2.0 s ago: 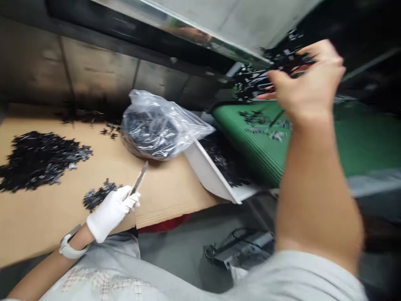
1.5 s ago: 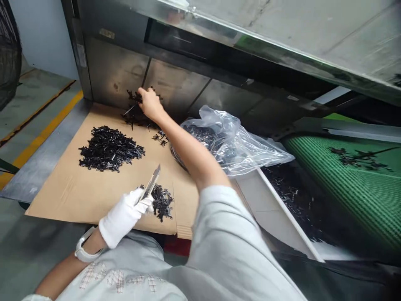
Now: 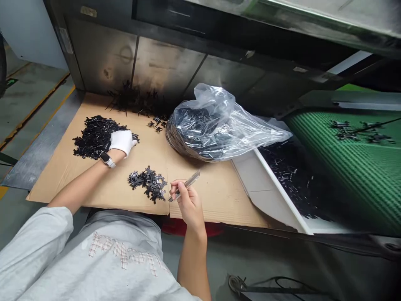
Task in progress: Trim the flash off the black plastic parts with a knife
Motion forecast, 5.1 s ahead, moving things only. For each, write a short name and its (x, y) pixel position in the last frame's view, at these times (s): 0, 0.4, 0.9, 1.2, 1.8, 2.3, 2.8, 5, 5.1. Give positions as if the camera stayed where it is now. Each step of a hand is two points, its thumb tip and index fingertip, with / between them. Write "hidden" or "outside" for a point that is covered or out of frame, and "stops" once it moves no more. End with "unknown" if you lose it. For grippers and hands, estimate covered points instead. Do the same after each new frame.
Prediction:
metal utility knife: (185, 186) (190, 188) (172, 177) (161, 187) (154, 198) (154, 204) (150, 200) (149, 195) (160, 190)
small black plastic part: hidden (143, 148) (151, 172) (148, 177) (146, 193) (145, 198) (142, 198) hidden (136, 189)
left hand: (141, 136)/(135, 135) (145, 146)/(139, 148) (153, 158)/(147, 165) (154, 161)/(145, 178) (158, 174)/(148, 190) (147, 175)/(145, 197) (149, 189)/(152, 190) unknown
right hand: (179, 181)/(171, 185) (183, 182)/(175, 184) (157, 175)/(153, 176) (162, 192)/(151, 182) (156, 203)/(149, 190) (156, 204)/(147, 196) (154, 200)/(144, 193) (150, 201)/(145, 187) (156, 197)/(151, 179)

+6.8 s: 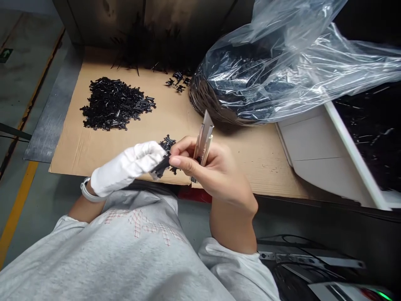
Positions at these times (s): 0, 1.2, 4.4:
metal utility knife: (202, 145) (201, 131) (159, 175)
left hand: (167, 156)/(159, 168) (160, 160)/(154, 167) (145, 144)/(153, 159)
right hand: (161, 159)/(170, 164) (186, 134)/(182, 141) (155, 178)/(150, 167)

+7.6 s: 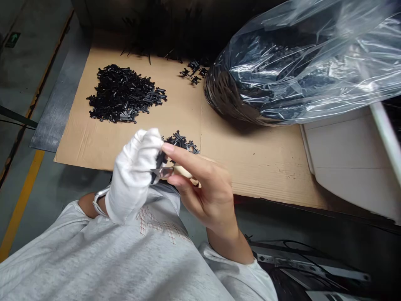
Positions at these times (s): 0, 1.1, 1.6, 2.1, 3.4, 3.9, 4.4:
metal utility knife: (175, 172) (168, 178) (165, 176) (214, 164) (224, 138) (209, 134) (131, 116)
small black plastic part: (159, 163) (160, 166) (157, 167) hidden (176, 148) (164, 140) hidden
left hand: (159, 133)/(159, 152) (154, 141)/(156, 155) (148, 144)/(149, 150) unknown
right hand: (162, 176)/(154, 147) (164, 182)/(150, 150) (160, 178)/(146, 149) (185, 178)/(169, 138) (224, 143)/(180, 138) (203, 142)/(190, 129) (129, 123)/(126, 113)

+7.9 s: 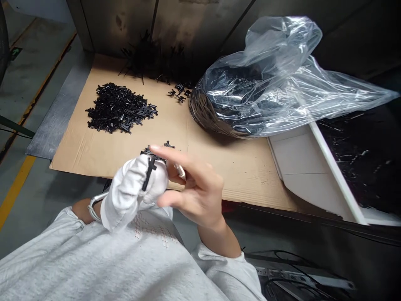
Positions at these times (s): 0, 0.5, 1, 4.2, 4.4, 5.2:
metal utility knife: (179, 171) (184, 145) (167, 145) (185, 149) (187, 145) (177, 148)
right hand: (153, 202)/(144, 145) (155, 152)/(155, 159) (151, 143)/(156, 151) (156, 149)/(152, 152) (150, 154)/(154, 154) (147, 152)/(150, 154)

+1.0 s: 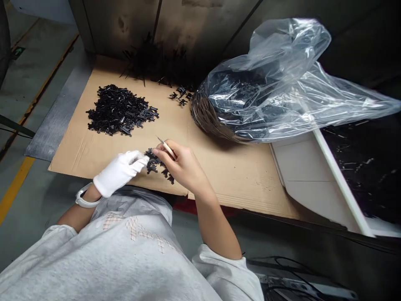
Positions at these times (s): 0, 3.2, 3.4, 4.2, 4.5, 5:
metal utility knife: (168, 149) (186, 156) (188, 152) (178, 155) (182, 156) (174, 153)
small black plastic part: hidden (144, 162) (147, 161) (150, 157) (149, 158) (160, 155)
right hand: (151, 146)/(156, 154) (156, 155)/(152, 158) (150, 160)/(154, 160) (147, 158)/(150, 160) (148, 157)/(151, 162) (160, 152)/(163, 146)

